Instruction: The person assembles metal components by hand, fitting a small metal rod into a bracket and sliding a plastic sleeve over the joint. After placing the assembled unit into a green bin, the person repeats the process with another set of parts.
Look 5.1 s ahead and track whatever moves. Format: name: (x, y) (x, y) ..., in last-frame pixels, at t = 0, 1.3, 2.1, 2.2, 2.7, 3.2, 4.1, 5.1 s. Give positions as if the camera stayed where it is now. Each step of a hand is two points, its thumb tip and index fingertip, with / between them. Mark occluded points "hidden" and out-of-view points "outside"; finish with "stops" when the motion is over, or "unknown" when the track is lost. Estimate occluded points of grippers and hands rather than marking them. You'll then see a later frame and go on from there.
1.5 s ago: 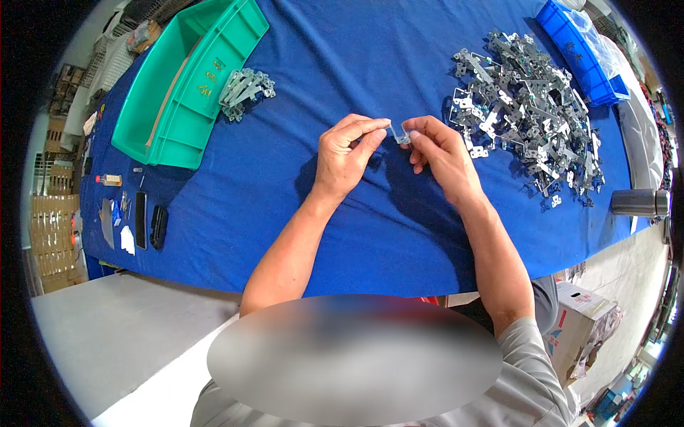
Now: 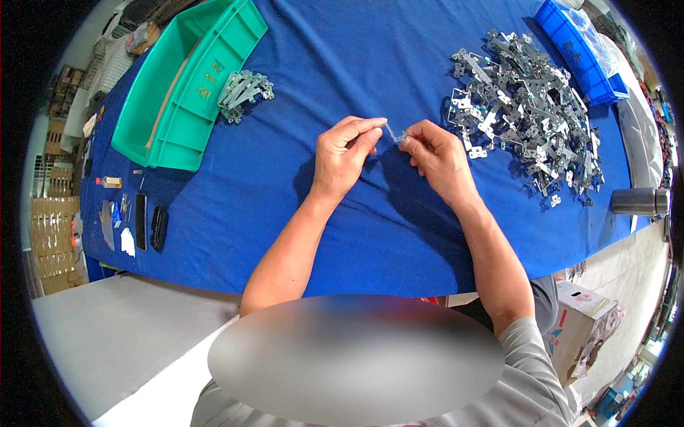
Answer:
bent metal bracket: (393, 135) (372, 116) (380, 124) (382, 125) (387, 129) (390, 133) (387, 130) (385, 126)
small metal rod: (403, 136) (393, 125) (397, 127) stops
left hand: (379, 131)/(385, 122) (358, 118)/(363, 111) (364, 121)/(367, 115) (366, 123)/(369, 116) (373, 127)/(376, 116) (378, 131)/(382, 121) (371, 127)/(374, 119) (369, 124)/(374, 117)

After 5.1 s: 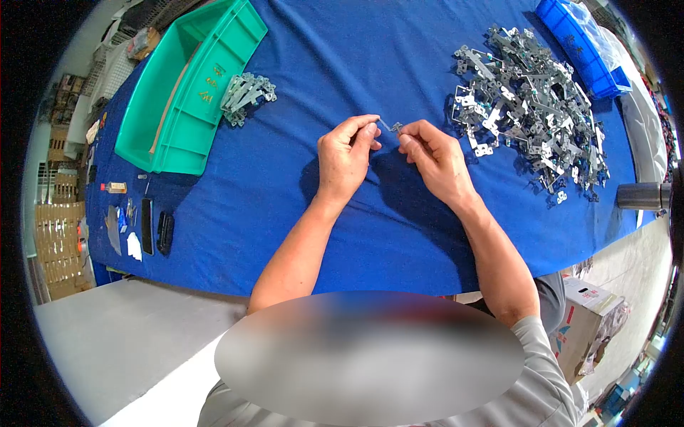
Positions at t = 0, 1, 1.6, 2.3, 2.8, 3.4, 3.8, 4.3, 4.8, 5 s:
bent metal bracket: (389, 126) (401, 138) (392, 128) (394, 133) (392, 130) (403, 138) (390, 128) (395, 131) (389, 126) (390, 127)
small metal rod: (400, 131) (414, 119) (404, 130) (417, 120) (404, 130) (414, 121) (401, 130) (405, 127) (408, 124) (401, 129)
left hand: (373, 124)/(377, 117) (384, 133)/(388, 124) (376, 127)/(379, 116) (379, 129)/(382, 122) (375, 127)/(379, 117) (387, 135)/(391, 127) (374, 125)/(378, 118) (379, 129)/(382, 119) (372, 125)/(377, 119) (374, 125)/(378, 117)
right hand: (405, 137)/(402, 137) (412, 128)/(415, 127) (405, 139)/(410, 138) (420, 123)/(420, 124) (406, 140)/(409, 137) (417, 126)/(418, 124) (403, 137)/(401, 138) (405, 138)/(408, 134) (411, 130)/(407, 134) (403, 136)/(401, 138)

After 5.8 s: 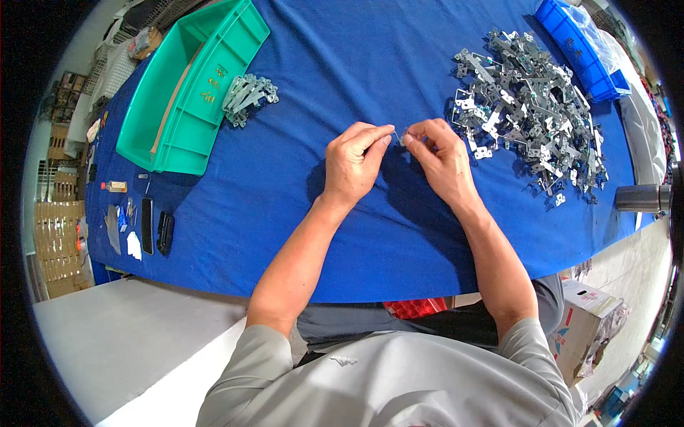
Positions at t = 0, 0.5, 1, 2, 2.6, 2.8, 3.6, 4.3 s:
left hand: (387, 136)/(391, 128) (375, 127)/(379, 120) (380, 131)/(384, 121) (377, 130)/(381, 120) (387, 136)/(391, 128) (388, 138)/(393, 130) (376, 129)/(379, 120) (379, 131)/(383, 121)
right hand: (409, 138)/(412, 132) (405, 140)/(402, 142) (405, 138)/(409, 135) (405, 141)/(408, 140) (409, 135)/(412, 132) (413, 131)/(411, 133) (404, 140)/(404, 144) (405, 142)/(409, 141)

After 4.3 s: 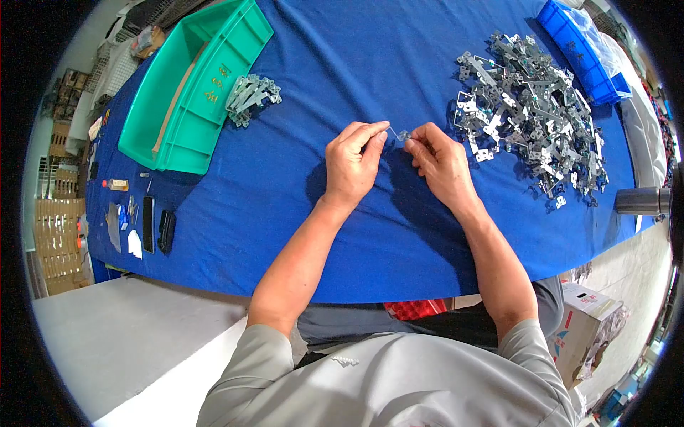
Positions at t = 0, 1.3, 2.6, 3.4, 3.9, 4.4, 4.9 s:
small metal rod: (408, 137) (408, 138) (412, 125) (409, 128) (411, 128) (403, 130) (395, 132)
small bunch of metal brackets: (251, 97) (251, 97) (260, 93) (272, 99) (224, 60) (183, 65) hidden
left hand: (382, 132)/(386, 123) (381, 133)/(385, 123) (261, 107)/(236, 79) (262, 118)/(256, 77) (227, 77)/(209, 40) (191, 70)/(179, 57) (187, 66)/(182, 59)
right hand: (407, 144)/(411, 143) (407, 145)/(413, 140) (418, 134)/(422, 136) (415, 138)/(419, 138) stops

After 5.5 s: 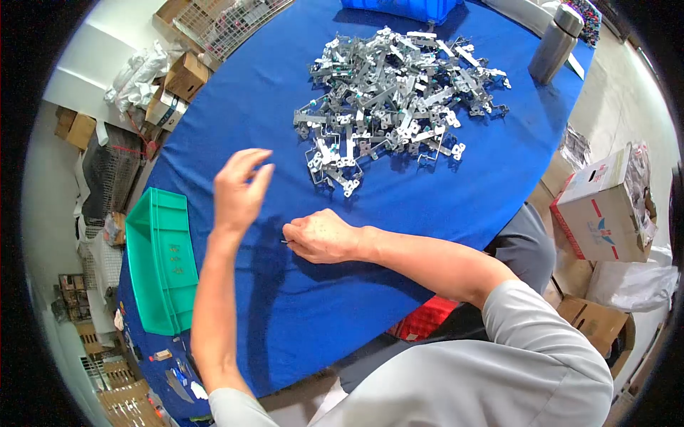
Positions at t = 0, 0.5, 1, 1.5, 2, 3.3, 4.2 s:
small metal rod: (285, 241) (287, 238) (288, 234) (290, 231) (291, 230) (301, 230) (301, 230)
bent metal bracket: hidden hidden (321, 73) (259, 232) (263, 228) (262, 238) (262, 238)
steel thermos bottle: (556, 45) (556, 45) (556, 45) (556, 45) (556, 45) (555, 45) (599, 268)
left hand: (269, 166)/(269, 152) (376, 97)/(376, 94) (319, 91)/(319, 86) (252, 243)/(247, 235) (258, 240)/(256, 233) (225, 257)/(229, 243) (601, 284)/(634, 255)
right hand: (292, 245)/(298, 237) (289, 251)/(295, 244) (296, 245)/(296, 239) (301, 236)/(300, 232) (302, 234)/(301, 231) (542, 40)/(555, 34) (577, 267)/(600, 236)

